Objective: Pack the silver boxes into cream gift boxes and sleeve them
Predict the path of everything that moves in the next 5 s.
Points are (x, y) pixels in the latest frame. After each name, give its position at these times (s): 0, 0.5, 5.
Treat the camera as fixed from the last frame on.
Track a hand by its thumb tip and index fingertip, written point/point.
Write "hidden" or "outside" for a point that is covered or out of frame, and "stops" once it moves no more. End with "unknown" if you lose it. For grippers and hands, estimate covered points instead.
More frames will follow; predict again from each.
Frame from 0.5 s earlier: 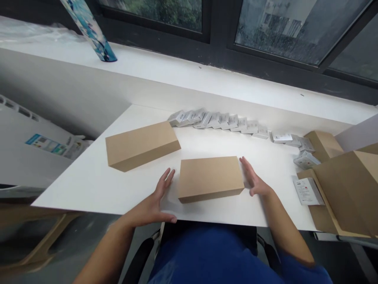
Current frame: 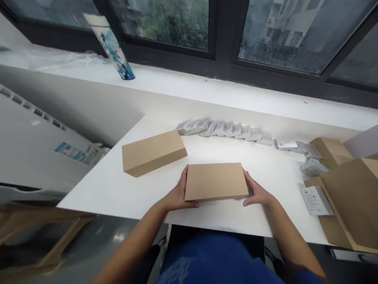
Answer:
tan gift box: (216, 182) (209, 183) (149, 144)

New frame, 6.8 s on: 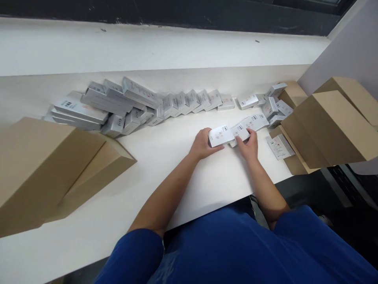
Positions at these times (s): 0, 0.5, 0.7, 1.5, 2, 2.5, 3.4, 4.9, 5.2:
tan gift box: (328, 129) (328, 129) (328, 129) (328, 129) (328, 129) (328, 129) (328, 129) (325, 127) (335, 119)
stack of silver boxes: (221, 136) (218, 144) (218, 145) (199, 152) (184, 147) (179, 146) stops
silver box: (240, 132) (249, 126) (249, 126) (244, 135) (245, 150) stops
silver box: (257, 121) (257, 121) (257, 121) (257, 121) (256, 119) (240, 127) (228, 140) (251, 144) (251, 144)
left hand: (222, 148)/(214, 133) (219, 154)/(210, 138) (217, 159)/(210, 141) (201, 162)/(191, 146) (191, 156)/(175, 145) (188, 154)/(170, 144) (188, 155)/(172, 143) (187, 152)/(165, 144) (188, 152)/(165, 143)
right hand: (239, 137)/(245, 131) (251, 133)/(253, 128) (245, 132)/(265, 126) (251, 131)/(257, 127) (249, 122)/(260, 117) (240, 138)/(242, 114) (231, 154)/(230, 130) (332, 138)/(368, 125) (342, 120)/outside

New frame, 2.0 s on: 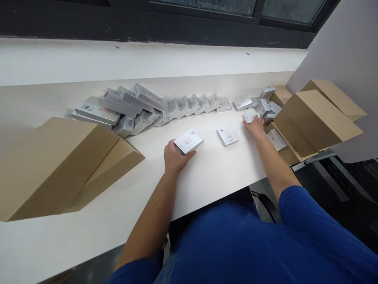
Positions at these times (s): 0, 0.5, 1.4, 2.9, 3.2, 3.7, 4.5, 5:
tan gift box: (315, 122) (315, 122) (315, 122) (311, 121) (317, 112) (241, 148) (206, 180) (203, 180)
stack of silver boxes: (189, 142) (185, 141) (186, 141) (184, 140) (184, 140) (179, 139) stops
silver box: (250, 117) (237, 123) (227, 134) (248, 136) stops
left hand: (194, 152)/(179, 143) (191, 151)/(175, 142) (191, 151)/(177, 141) (191, 148)/(170, 142) (191, 149)/(170, 141) (166, 143)/(146, 138) (186, 218)/(181, 191) (175, 208)/(184, 187)
right hand: (245, 121)/(255, 116) (238, 135)/(239, 113) (231, 149)/(228, 128) (317, 129)/(345, 116) (322, 112)/(352, 107) (269, 173)/(253, 138) (216, 163)/(194, 157) (219, 164)/(198, 156)

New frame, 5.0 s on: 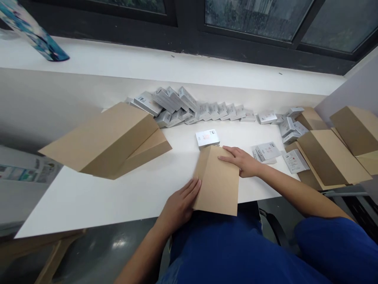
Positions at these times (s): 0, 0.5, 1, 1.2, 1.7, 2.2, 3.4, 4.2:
tan gift box: (217, 181) (220, 177) (225, 171) (225, 170) (228, 165) (232, 167) (204, 157) (204, 157)
stack of silver boxes: (207, 139) (207, 139) (211, 135) (209, 137) (206, 130) (212, 168) (188, 161) (186, 164)
right hand: (234, 170)/(218, 157) (233, 153)/(241, 134) (289, 198)/(281, 147) (252, 191)/(260, 154) (269, 149)/(266, 146) (268, 148)/(264, 147) (269, 147)/(277, 142) (256, 164)/(270, 144)

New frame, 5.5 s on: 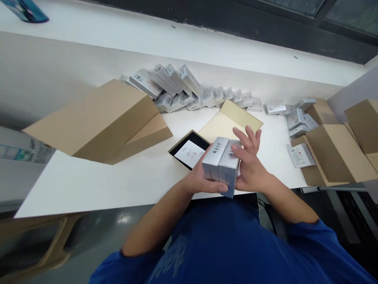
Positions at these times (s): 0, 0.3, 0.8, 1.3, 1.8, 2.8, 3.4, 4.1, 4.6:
tan gift box: (204, 142) (204, 142) (204, 142) (206, 150) (208, 150) (208, 150) (212, 151) (219, 155) (222, 156)
silver box: (214, 160) (217, 159) (209, 158) (209, 164) (204, 161) (204, 166) (204, 167) hidden hidden
silver box: (229, 166) (233, 159) (221, 160) (218, 165) (219, 163) (210, 163) (209, 165) (224, 166) (224, 166)
left hand: (228, 193)/(235, 153) (234, 186)/(221, 146) (218, 177)/(207, 144) (202, 179)/(189, 140) (200, 182)/(191, 141) (204, 178)/(189, 141) (201, 179)/(189, 141) (209, 181)/(192, 142) (200, 167)/(182, 144)
right hand: (219, 181)/(216, 144) (225, 207)/(234, 130) (209, 175)/(209, 140) (212, 171)/(214, 157) (208, 169)/(203, 149) (199, 168)/(202, 154) (195, 173)/(204, 156) (248, 130)/(257, 127) (260, 125)/(257, 126)

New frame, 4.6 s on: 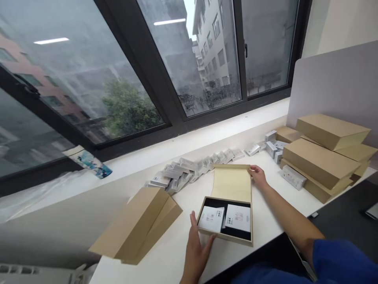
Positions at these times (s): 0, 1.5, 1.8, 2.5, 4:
tan gift box: (228, 209) (237, 215) (237, 215) (233, 212) (243, 215)
left hand: (209, 231)/(190, 214) (217, 264)/(210, 221) (210, 245)/(205, 213) (225, 238)/(202, 206) (238, 252)/(211, 212)
right hand: (246, 166)/(247, 167) (250, 165)/(241, 171) (248, 167)/(240, 172) (244, 171)/(243, 179) (242, 171)/(243, 177)

